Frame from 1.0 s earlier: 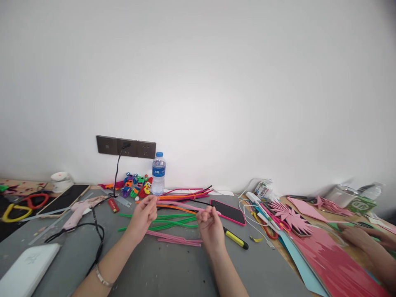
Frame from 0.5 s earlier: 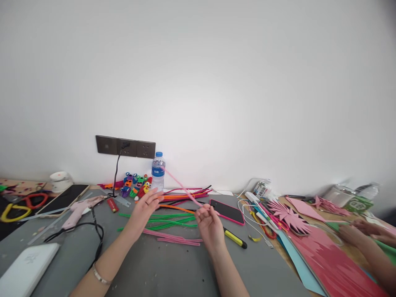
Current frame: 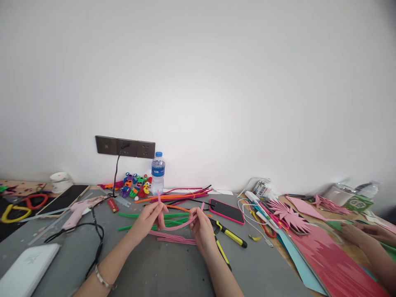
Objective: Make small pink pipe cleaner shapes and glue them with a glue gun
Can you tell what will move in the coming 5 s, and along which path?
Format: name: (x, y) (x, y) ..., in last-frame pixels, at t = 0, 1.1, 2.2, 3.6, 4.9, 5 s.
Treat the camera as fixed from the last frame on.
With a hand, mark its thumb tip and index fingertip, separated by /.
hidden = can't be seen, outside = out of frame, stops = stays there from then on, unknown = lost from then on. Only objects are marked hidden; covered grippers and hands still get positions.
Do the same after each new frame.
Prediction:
pink pipe cleaner: (178, 227) (169, 255) (171, 262) (181, 269) (187, 215) (187, 214)
left hand: (164, 204)/(167, 213) (178, 223)/(175, 239) (176, 224)/(172, 226) (176, 226)/(173, 222) (170, 209)/(168, 205) (168, 208)/(165, 203)
right hand: (197, 208)/(190, 213) (178, 221)/(177, 231) (169, 230)/(171, 242) (171, 235)/(175, 245) (192, 212)/(185, 215) (195, 210)/(189, 214)

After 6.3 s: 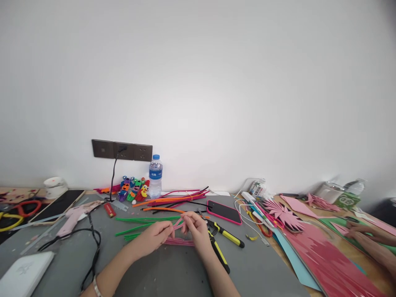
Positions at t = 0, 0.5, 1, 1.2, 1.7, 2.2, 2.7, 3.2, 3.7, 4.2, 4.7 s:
pink pipe cleaner: (177, 226) (170, 217) (169, 213) (170, 213) (170, 213) (171, 214) (170, 214) (178, 230) (175, 232) (175, 223) (184, 251)
yellow and black pliers: (218, 236) (211, 232) (234, 232) (213, 244) (186, 246) (185, 245) (199, 241) (227, 237) stops
left hand: (175, 226)/(172, 240) (168, 219)/(165, 231) (167, 215)/(169, 226) (167, 215)/(171, 223) (166, 215)/(171, 219) (168, 216)/(172, 222) (166, 215)/(171, 222) (170, 229)/(179, 230) (166, 238)/(166, 242) (171, 224)/(173, 227) (174, 240)/(181, 223)
right hand: (186, 215)/(181, 217) (217, 249)/(216, 223) (229, 241)/(226, 231) (214, 248)/(202, 246) (186, 244)/(177, 248) (179, 253)/(176, 250) (191, 244)/(190, 244) (226, 243)/(229, 232) (223, 242)/(226, 232) stops

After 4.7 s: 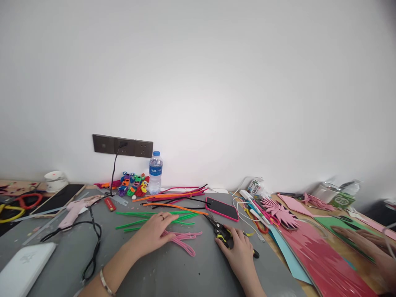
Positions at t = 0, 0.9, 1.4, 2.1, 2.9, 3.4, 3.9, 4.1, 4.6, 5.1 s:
pink pipe cleaner: (182, 244) (167, 246) (161, 233) (180, 204) (166, 210) (172, 207) (168, 211) (168, 211) (168, 213) (175, 207)
green pipe cleaner: hidden (168, 213) (165, 206) (166, 206) (171, 202) stops
left hand: (173, 234)/(180, 218) (145, 226)/(147, 225) (148, 215)/(151, 217) (159, 218)/(162, 221) (156, 213)/(160, 214) (144, 196)/(146, 192) (164, 208)/(164, 207) (163, 207)/(162, 206) (169, 211)/(169, 213) (166, 207)/(167, 210)
right hand: (220, 238)/(223, 228) (177, 240)/(170, 246) (173, 231)/(169, 234) (179, 205)/(174, 208) (167, 215)/(161, 226) (172, 212)/(165, 222) (172, 213)/(168, 222) (171, 213)/(168, 220) (173, 213)/(171, 224) (181, 204)/(175, 208)

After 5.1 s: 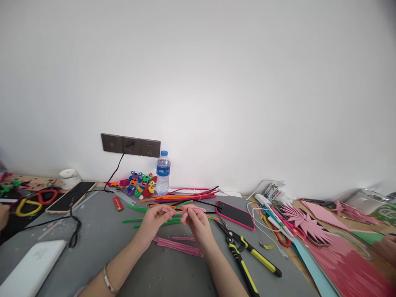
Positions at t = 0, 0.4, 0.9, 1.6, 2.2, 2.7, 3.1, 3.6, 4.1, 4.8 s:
pink pipe cleaner: (183, 211) (184, 211) (187, 209) (183, 215) (185, 215) (180, 216) (182, 216) (179, 216) (178, 218) (177, 222)
left hand: (173, 211)/(174, 213) (170, 207)/(164, 211) (177, 218)/(169, 219) (180, 230)/(175, 231) (177, 220)/(175, 218) (171, 215)/(172, 216) (172, 215)/(174, 220) (172, 209)/(170, 207) (175, 214)/(172, 216) (178, 222)/(174, 222)
right hand: (189, 208)/(182, 212) (184, 210)/(179, 218) (185, 211)/(184, 215) (182, 216)/(181, 220) (182, 213)/(182, 217) (180, 214)/(180, 219) (182, 212)/(182, 215) (177, 217)/(179, 221) (176, 218)/(178, 222) (179, 218)/(180, 220)

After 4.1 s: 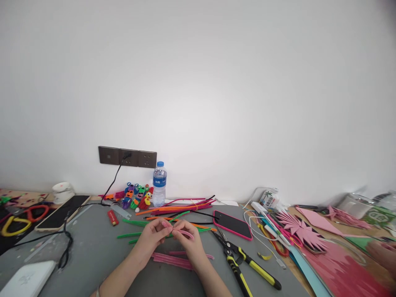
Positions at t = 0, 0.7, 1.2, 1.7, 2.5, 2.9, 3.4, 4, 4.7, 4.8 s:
pink pipe cleaner: (175, 230) (174, 235) (171, 228) (172, 227) (174, 240) (177, 231) (175, 229) stops
left hand: (172, 226)/(169, 229) (175, 234)/(170, 235) (172, 225)/(170, 230) (175, 228)/(172, 238) (176, 249)/(169, 256) (174, 236)/(174, 241) (171, 230)/(170, 235) (170, 229)/(168, 235) (168, 227)/(167, 235) (169, 228)/(170, 231)
right hand: (173, 231)/(175, 235) (176, 230)/(177, 233) (177, 227)/(178, 229) (181, 225)/(181, 230) (177, 232)/(175, 236) (178, 225)/(175, 230) (177, 225)/(175, 229) (177, 225)/(174, 226) (178, 224)/(180, 226) (178, 224)/(180, 227)

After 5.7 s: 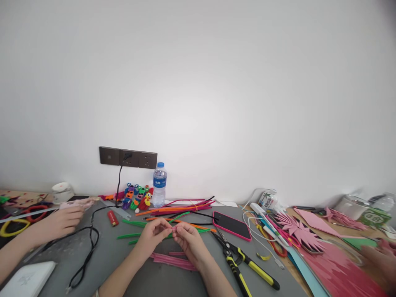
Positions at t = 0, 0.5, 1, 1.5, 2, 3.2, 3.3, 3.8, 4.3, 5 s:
pink pipe cleaner: (173, 231) (174, 232) (176, 236) (179, 246) (178, 245) (173, 233) (173, 232) stops
left hand: (173, 229)/(171, 231) (175, 231)/(171, 235) (176, 233)/(175, 240) (178, 246)/(176, 250) (180, 248)/(178, 241) (173, 230)/(172, 234) (172, 230)/(170, 234) (168, 229)/(165, 238) (172, 227)/(172, 225) (170, 230)/(170, 233)
right hand: (177, 227)/(176, 229) (177, 227)/(177, 230) (179, 227)/(177, 235) (177, 243)/(179, 241) (175, 248)/(177, 246) (176, 230)/(177, 233) (176, 230)/(177, 233) (175, 230)/(176, 234) (176, 228)/(179, 230) (173, 230)/(177, 230)

